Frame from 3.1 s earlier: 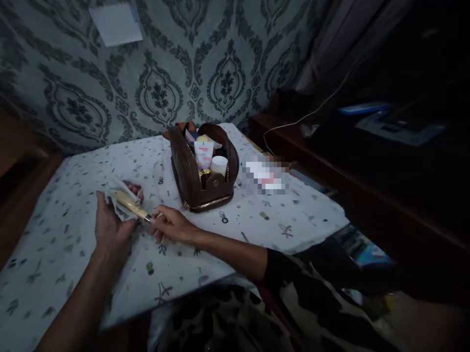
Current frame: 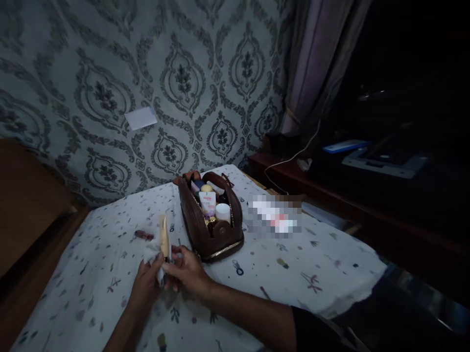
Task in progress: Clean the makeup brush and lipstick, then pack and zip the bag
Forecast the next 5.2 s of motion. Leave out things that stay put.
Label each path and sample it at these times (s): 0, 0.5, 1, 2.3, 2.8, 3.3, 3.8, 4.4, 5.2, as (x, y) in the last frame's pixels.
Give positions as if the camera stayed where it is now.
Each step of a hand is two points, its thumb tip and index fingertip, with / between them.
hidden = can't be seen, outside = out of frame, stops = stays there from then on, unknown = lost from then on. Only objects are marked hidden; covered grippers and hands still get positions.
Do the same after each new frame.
cream tube-shaped makeup brush: (165, 244) (169, 260) (214, 214) hidden hidden hidden hidden hidden hidden
dark red lipstick: (144, 236) (144, 236) (144, 236) (144, 236) (144, 236) (144, 236) (145, 235) (165, 247) (169, 249)
white wipe: (156, 269) (160, 272) (163, 274) (172, 271) (170, 266) (123, 225) (141, 236) (164, 262) (154, 267)
right hand: (161, 264)/(169, 254) (164, 272)/(170, 253) (209, 213)/(200, 217) (191, 179)/(190, 180) (194, 173)/(200, 177) (202, 194)/(202, 197) (175, 274)/(171, 278) (166, 257)/(163, 248) (163, 261)/(165, 263)

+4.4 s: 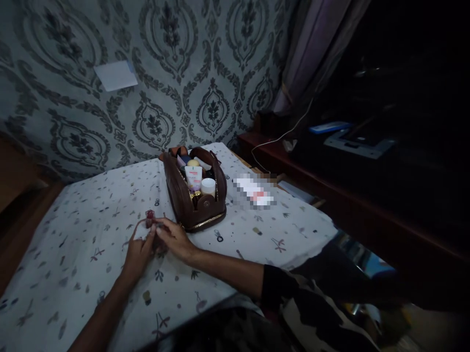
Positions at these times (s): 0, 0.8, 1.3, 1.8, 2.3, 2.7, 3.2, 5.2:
dark red lipstick: (151, 219) (154, 221) (147, 232) (139, 244) (145, 243) (143, 244) (156, 239) (156, 236)
white wipe: (149, 233) (139, 238) (142, 237) (134, 242) (132, 235) (130, 239) (148, 239) hidden
left hand: (158, 224)/(155, 224) (143, 227)/(147, 212) (148, 228)/(146, 218) (126, 221)/(139, 231) (143, 226)/(141, 231) (131, 221)/(140, 230) (142, 227)/(147, 209) unknown
right hand: (151, 228)/(148, 221) (148, 232)/(151, 233) (148, 246)/(150, 251) (137, 262)/(147, 250) (138, 254)/(144, 246) (139, 250)/(147, 246) (148, 236)/(152, 229) (148, 239)/(152, 234)

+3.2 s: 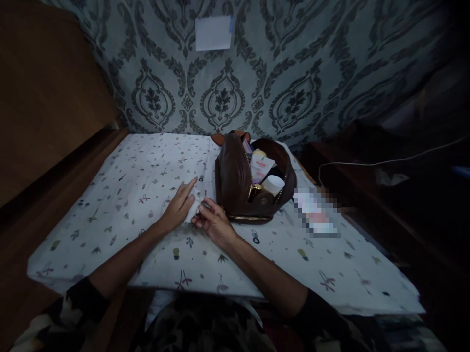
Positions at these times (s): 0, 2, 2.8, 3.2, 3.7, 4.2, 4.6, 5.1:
dark red lipstick: (201, 210) (200, 208) (191, 206) (202, 207) (194, 207) (200, 206) (193, 205) (199, 200)
white wipe: (193, 207) hidden (182, 199) (191, 201) (184, 200) (189, 203) (182, 199) (189, 204)
right hand: (197, 205)/(197, 200) (195, 208)/(195, 205) (192, 214)/(188, 204) (197, 207)/(194, 199) (193, 215)/(190, 200) (198, 206)/(196, 197) (191, 215)/(190, 202) (196, 210)/(191, 201)

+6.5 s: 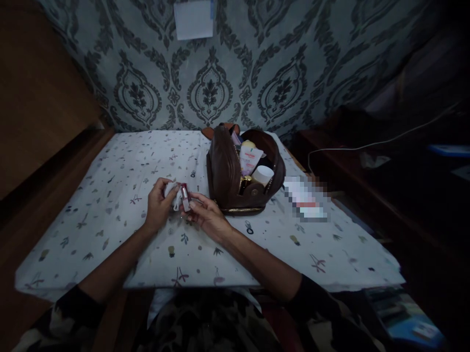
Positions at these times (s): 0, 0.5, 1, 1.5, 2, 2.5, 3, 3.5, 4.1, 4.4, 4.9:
white wipe: (173, 195) (171, 194) (176, 193) (171, 190) (183, 200) (180, 194) (170, 189) (183, 197) (175, 197) stops
left hand: (178, 186)/(174, 184) (175, 187)/(171, 176) (179, 192)/(181, 183) (177, 187)/(172, 183) (192, 201)/(191, 197) (187, 193)/(181, 180) (175, 182)/(177, 181) (195, 207)/(188, 183) (180, 183)/(181, 192) (185, 191)/(188, 179) (188, 193)/(189, 187)
right hand: (189, 202)/(185, 196) (187, 205)/(185, 196) (188, 203)/(189, 194) (194, 196)/(194, 188) (194, 197)/(194, 189) (189, 201)/(188, 196) (187, 204)/(184, 201) (192, 201)/(190, 196) (184, 208)/(180, 201) (191, 199)/(191, 193) (184, 208)/(182, 197)

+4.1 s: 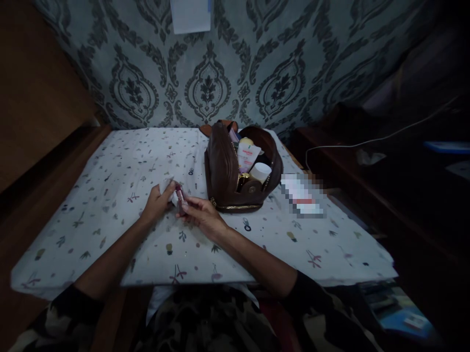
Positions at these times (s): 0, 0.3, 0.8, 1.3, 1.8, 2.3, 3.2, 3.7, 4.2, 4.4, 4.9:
dark red lipstick: (180, 198) (187, 193) (185, 197) (185, 193) (181, 200) (184, 195) (176, 203) (185, 200) (187, 201) (187, 195) (193, 209)
white wipe: (173, 195) (176, 191) (173, 191) (172, 191) (167, 187) (171, 183) (160, 186) (173, 216) (171, 212) (170, 211) (182, 208)
left hand: (178, 181)/(178, 190) (182, 189)/(186, 177) (185, 191)/(187, 185) (183, 190)/(185, 178) (180, 184)/(181, 185) (177, 188)/(178, 180) (168, 189)/(163, 191) (172, 208)/(173, 208) unknown
right hand: (181, 206)/(178, 199) (188, 197)/(189, 190) (181, 206)/(180, 195) (188, 200)/(186, 192) (181, 208)/(176, 200) (184, 203)/(182, 194) (178, 210)/(176, 199) (177, 211)/(185, 199) (177, 211)/(180, 205) (182, 208)/(184, 201) (185, 220)/(186, 214)

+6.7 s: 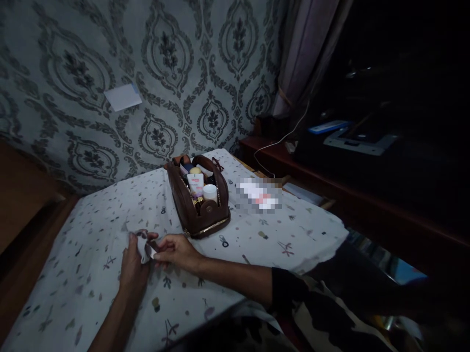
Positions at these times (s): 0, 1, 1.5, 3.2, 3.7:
dark red lipstick: (153, 249) (158, 242) (157, 243) (149, 253) (181, 175)
white wipe: (141, 243) (153, 254) (145, 248) (135, 243) (138, 245)
left hand: (144, 232)/(150, 234) (157, 238)/(157, 244) (152, 233)/(152, 244) (131, 231)/(146, 243) (138, 232)/(141, 237)
right hand: (149, 259)/(157, 251) (153, 240)/(155, 237) (152, 245)/(159, 237) (147, 261)/(148, 256) (187, 180)/(188, 180)

